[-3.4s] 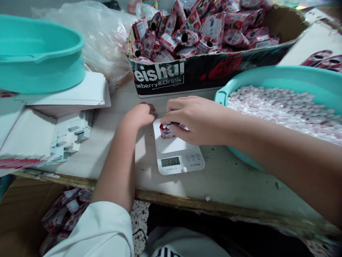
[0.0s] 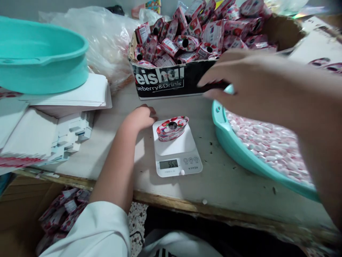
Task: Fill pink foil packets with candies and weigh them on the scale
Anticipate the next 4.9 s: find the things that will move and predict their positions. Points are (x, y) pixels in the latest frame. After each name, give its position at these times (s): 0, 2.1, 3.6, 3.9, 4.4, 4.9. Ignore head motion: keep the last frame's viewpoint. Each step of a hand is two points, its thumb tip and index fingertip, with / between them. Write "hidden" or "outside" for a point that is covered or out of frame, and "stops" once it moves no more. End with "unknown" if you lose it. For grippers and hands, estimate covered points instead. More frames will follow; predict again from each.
pink foil packet: (172, 128) (172, 128) (172, 128) (172, 128) (176, 107) (263, 67)
left hand: (156, 120)/(156, 116) (156, 120)/(157, 117) (155, 119)/(156, 118) (155, 115)/(155, 114) (152, 112)/(154, 111) (153, 113)/(153, 113)
right hand: (209, 95)/(202, 92) (184, 123)/(173, 119) (180, 110)/(170, 104) (176, 125)/(167, 110) (182, 111)/(179, 100) (284, 65)/(254, 66)

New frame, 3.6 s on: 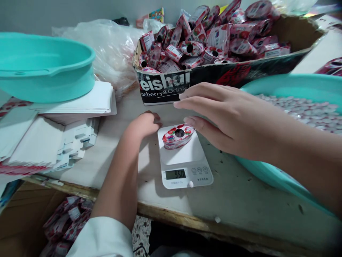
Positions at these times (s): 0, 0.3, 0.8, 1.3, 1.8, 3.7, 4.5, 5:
pink foil packet: (178, 136) (178, 136) (184, 115) (283, 68) (295, 59) (179, 122) (178, 134) (178, 134)
left hand: (160, 125)/(161, 124) (160, 122)/(160, 120) (157, 119)/(159, 117) (158, 119)/(158, 119) (160, 121)/(161, 123) (162, 126)/(163, 125) (161, 123)/(161, 121) (160, 125)/(161, 121)
right hand: (189, 119)/(177, 112) (184, 134)/(173, 118) (191, 119)/(186, 107) (310, 68)/(268, 69) (326, 40)/(286, 52) (189, 127)/(176, 107) (198, 186)/(191, 179) (193, 175)/(197, 178)

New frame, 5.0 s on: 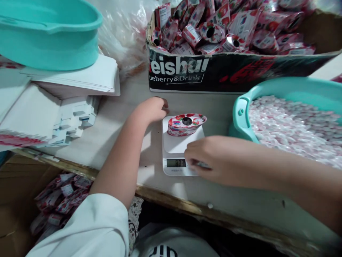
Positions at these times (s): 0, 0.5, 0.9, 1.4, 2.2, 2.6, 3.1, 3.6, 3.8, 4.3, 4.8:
pink foil packet: (186, 124) (186, 124) (183, 128) hidden outside stops
pink foil packet: hidden hidden hidden hidden hidden hidden (258, 37) outside outside outside outside
left hand: (166, 113)/(167, 109) (166, 115)/(168, 110) (168, 111)/(169, 113) (169, 97)/(168, 103) (244, 63)/(227, 52) (246, 69)/(245, 50) (265, 40)/(260, 23) outside outside outside outside
right hand: (196, 165)/(199, 168) (244, 95)/(235, 84) (196, 129)/(185, 119) unknown

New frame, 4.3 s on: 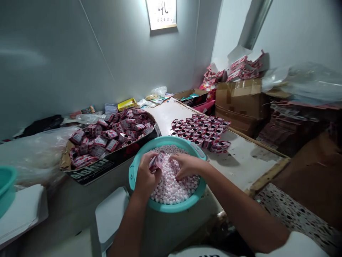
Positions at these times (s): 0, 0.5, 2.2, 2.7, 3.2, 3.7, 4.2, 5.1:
pink foil packet: (157, 161) (154, 161) hidden (153, 165) (157, 166) (156, 166) (155, 167) (152, 169)
handful of pink-white candies: hidden hidden hidden hidden hidden hidden (177, 172) (159, 157)

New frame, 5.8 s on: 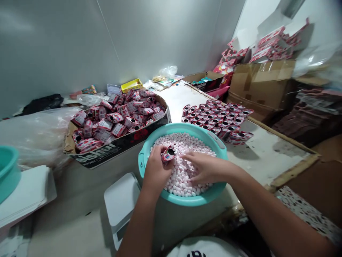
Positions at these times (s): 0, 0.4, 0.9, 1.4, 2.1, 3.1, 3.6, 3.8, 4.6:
handful of pink-white candies: hidden (189, 165) (178, 144) (187, 144) hidden hidden hidden hidden hidden
right hand: (192, 182)/(181, 157) (191, 178)/(182, 163) (175, 153)/(172, 150) (176, 145)/(175, 146) (180, 145)/(178, 143) (170, 149)/(169, 148) (187, 167)/(183, 156) (187, 167)/(183, 161) (179, 145)/(177, 149)

